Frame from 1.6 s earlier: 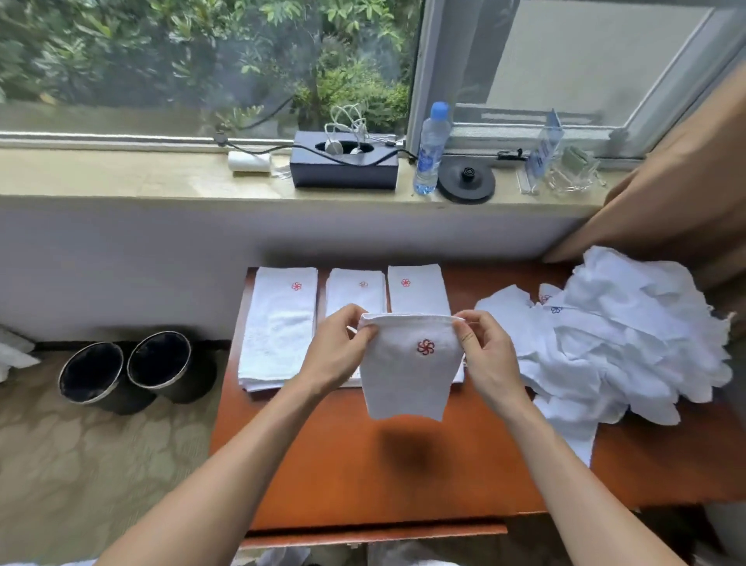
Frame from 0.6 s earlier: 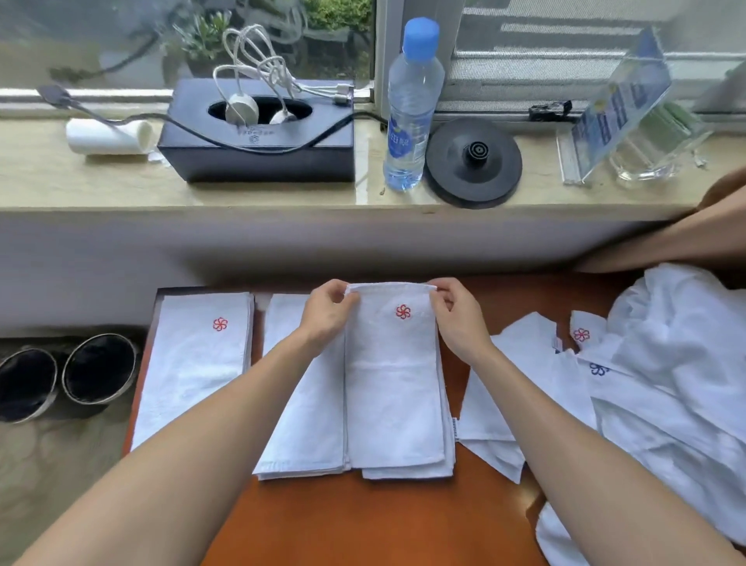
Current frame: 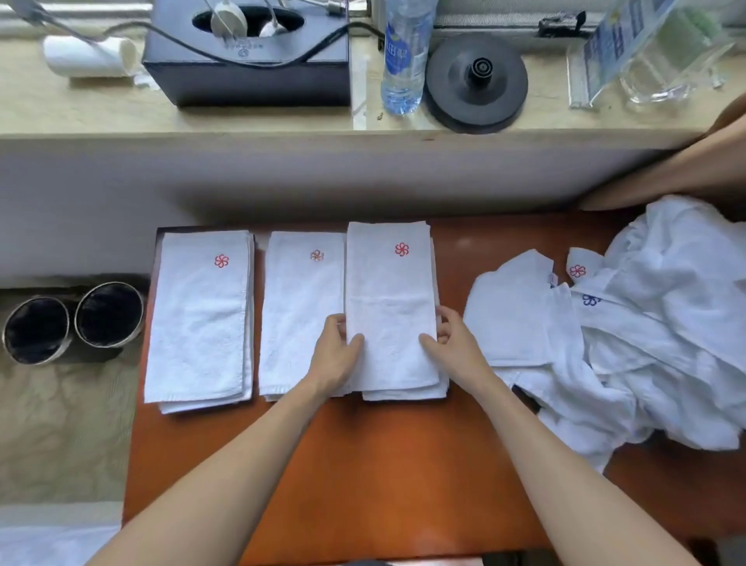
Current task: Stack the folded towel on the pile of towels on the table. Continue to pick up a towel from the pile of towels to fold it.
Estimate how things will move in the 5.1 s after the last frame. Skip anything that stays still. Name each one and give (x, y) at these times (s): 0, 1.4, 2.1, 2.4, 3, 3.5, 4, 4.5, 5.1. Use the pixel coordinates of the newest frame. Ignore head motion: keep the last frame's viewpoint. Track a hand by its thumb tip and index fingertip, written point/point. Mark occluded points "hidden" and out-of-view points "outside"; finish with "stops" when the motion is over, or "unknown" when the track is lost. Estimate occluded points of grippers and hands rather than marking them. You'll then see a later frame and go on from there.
left hand: (359, 334)/(350, 319) (359, 247)/(368, 246) (361, 388)/(351, 347) (348, 443)/(357, 404) outside/(459, 550) outside outside outside outside
right hand: (422, 334)/(433, 308) (435, 259)/(433, 267) (437, 380)/(439, 363) (442, 442)/(438, 420) outside outside outside outside outside

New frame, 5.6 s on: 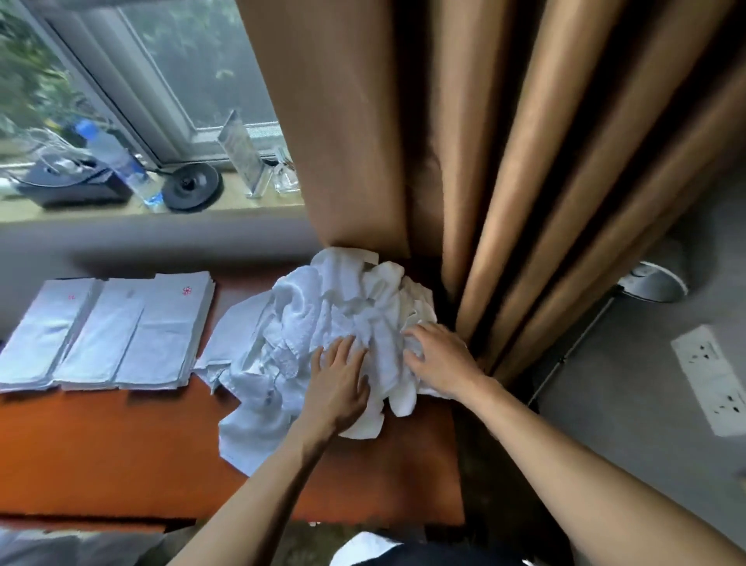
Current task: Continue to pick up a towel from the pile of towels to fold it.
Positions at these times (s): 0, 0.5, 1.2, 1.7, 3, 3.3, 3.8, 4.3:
white towel with red flower logo: hidden (343, 296) (362, 300) (412, 294) (464, 351) (488, 368) (501, 388) (508, 389)
left hand: (363, 376)/(362, 345) (328, 355)/(328, 333) (342, 356)/(335, 335) (438, 338)/(384, 292) (385, 302)/(388, 300) (443, 337)/(432, 348) (490, 379)/(493, 367) (513, 380)/(492, 375)
right hand: (405, 346)/(404, 329) (348, 312)/(348, 286) (380, 289)/(371, 292) (420, 277)/(415, 282) (506, 284)/(509, 298) (489, 314)/(491, 313) (490, 348)/(474, 327) (496, 365)/(474, 343)

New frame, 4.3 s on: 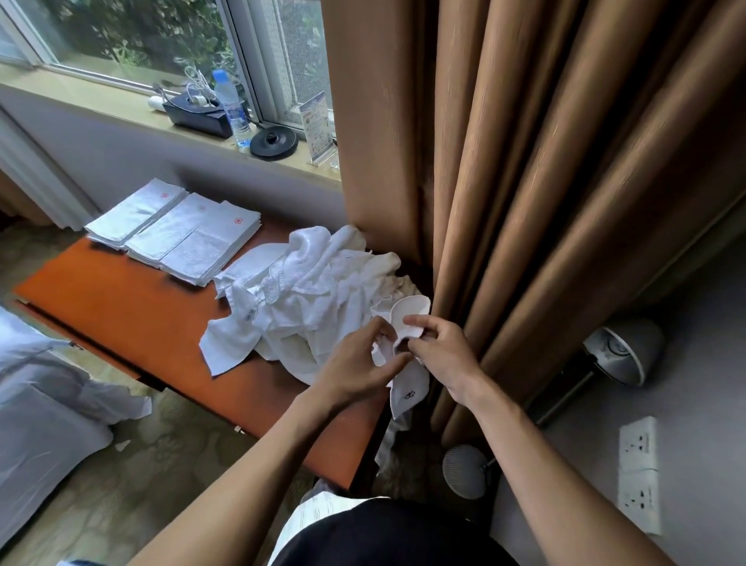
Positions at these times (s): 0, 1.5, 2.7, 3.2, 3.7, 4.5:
white towel with red flower logo: (407, 364) (382, 356) (404, 366) (396, 359) (359, 371) (369, 363)
left hand: (408, 351)/(394, 342) (346, 327)/(351, 322) (396, 334)/(386, 345) (359, 351)/(351, 362) (369, 340)/(368, 334) (369, 314)/(367, 308)
right hand: (409, 344)/(403, 321) (410, 331)/(421, 330) (409, 315)/(417, 310) (414, 311)/(416, 312) (388, 345)/(383, 347) (378, 314)/(376, 319)

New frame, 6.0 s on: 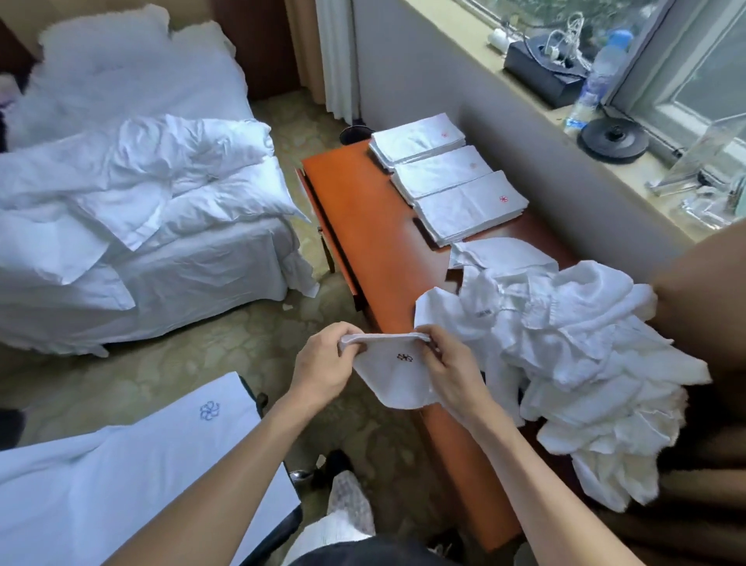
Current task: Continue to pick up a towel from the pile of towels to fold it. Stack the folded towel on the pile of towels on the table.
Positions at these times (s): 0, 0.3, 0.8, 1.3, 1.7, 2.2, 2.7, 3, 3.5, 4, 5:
white towel with red flower logo: (394, 368) (349, 332) (285, 291) (277, 230) (269, 206) (265, 164) (332, 145) (365, 144) (398, 142) (411, 153) (418, 168)
left hand: (358, 340)/(366, 340) (298, 303)/(302, 299) (228, 257)/(229, 254) (237, 196)/(237, 196) (229, 164)/(229, 159) (224, 114)/(222, 109) (304, 87)/(305, 83) (348, 77)/(347, 77) (402, 65)/(400, 67) (432, 80)/(430, 82) (386, 126)/(397, 127)
right hand: (421, 344)/(408, 343) (354, 293)/(342, 294) (280, 243)/(269, 245) (281, 185)/(275, 187) (267, 154)/(261, 157) (255, 114)/(247, 112) (334, 94)/(328, 96) (368, 91)/(363, 98) (417, 88)/(416, 92) (444, 99)/(439, 108) (393, 144)/(411, 145)

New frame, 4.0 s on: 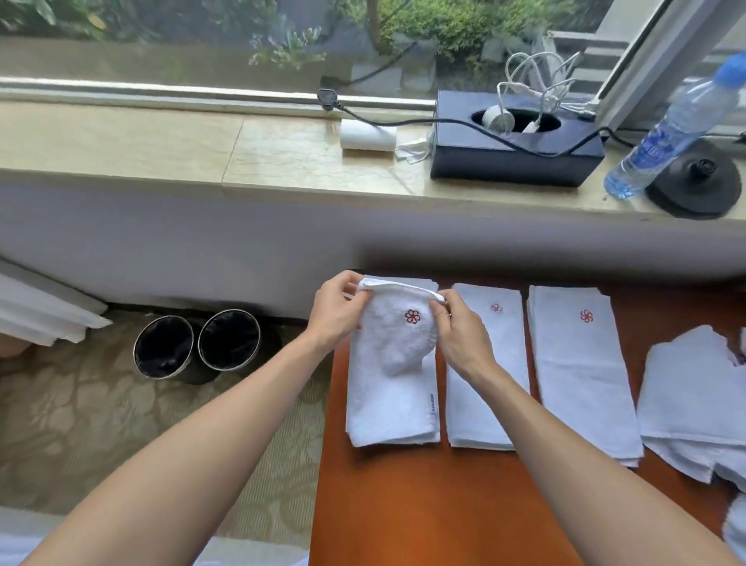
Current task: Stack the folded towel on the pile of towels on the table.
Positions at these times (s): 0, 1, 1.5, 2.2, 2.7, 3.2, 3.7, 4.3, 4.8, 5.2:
white towel with red flower logo: (394, 359) (398, 352) (396, 353) (395, 339) stops
left hand: (373, 284)/(372, 289) (360, 393)/(357, 365) (357, 417)/(352, 398) (493, 501)/(502, 460) outside outside outside outside outside outside
right hand: (436, 297)/(434, 310) (413, 408)/(418, 370) (430, 418)/(431, 382) (546, 536)/(554, 499) outside outside outside outside outside outside

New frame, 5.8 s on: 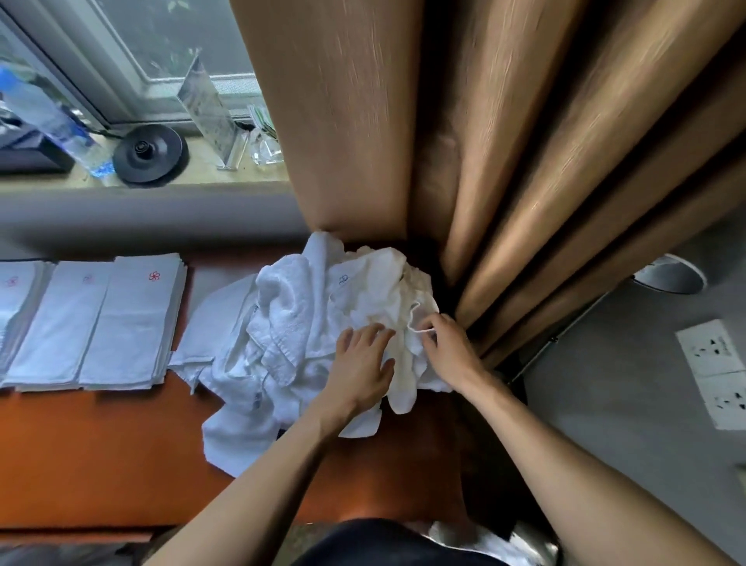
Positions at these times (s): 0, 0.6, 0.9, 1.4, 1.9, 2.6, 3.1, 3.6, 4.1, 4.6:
white towel with red flower logo: (424, 338) (466, 337) (481, 313) (489, 308) (486, 335) (484, 416) (491, 423) (478, 419) (495, 437) (475, 412)
left hand: (390, 359)/(391, 328) (463, 317)/(459, 304) (465, 296)/(450, 301) (437, 281)/(421, 293) (450, 318)/(436, 322) (530, 433)/(537, 403) (528, 415)/(523, 418) (523, 430)/(522, 441) (517, 429)/(500, 429) (480, 431)/(464, 430)
right hand: (425, 331)/(421, 335) (513, 297)/(504, 304) (587, 265)/(584, 271) (652, 262)/(652, 262) (665, 295)/(668, 297) (561, 414)/(546, 402) (566, 427)/(552, 414) (553, 434)/(528, 412) (560, 448)/(544, 433) (579, 422)/(564, 416)

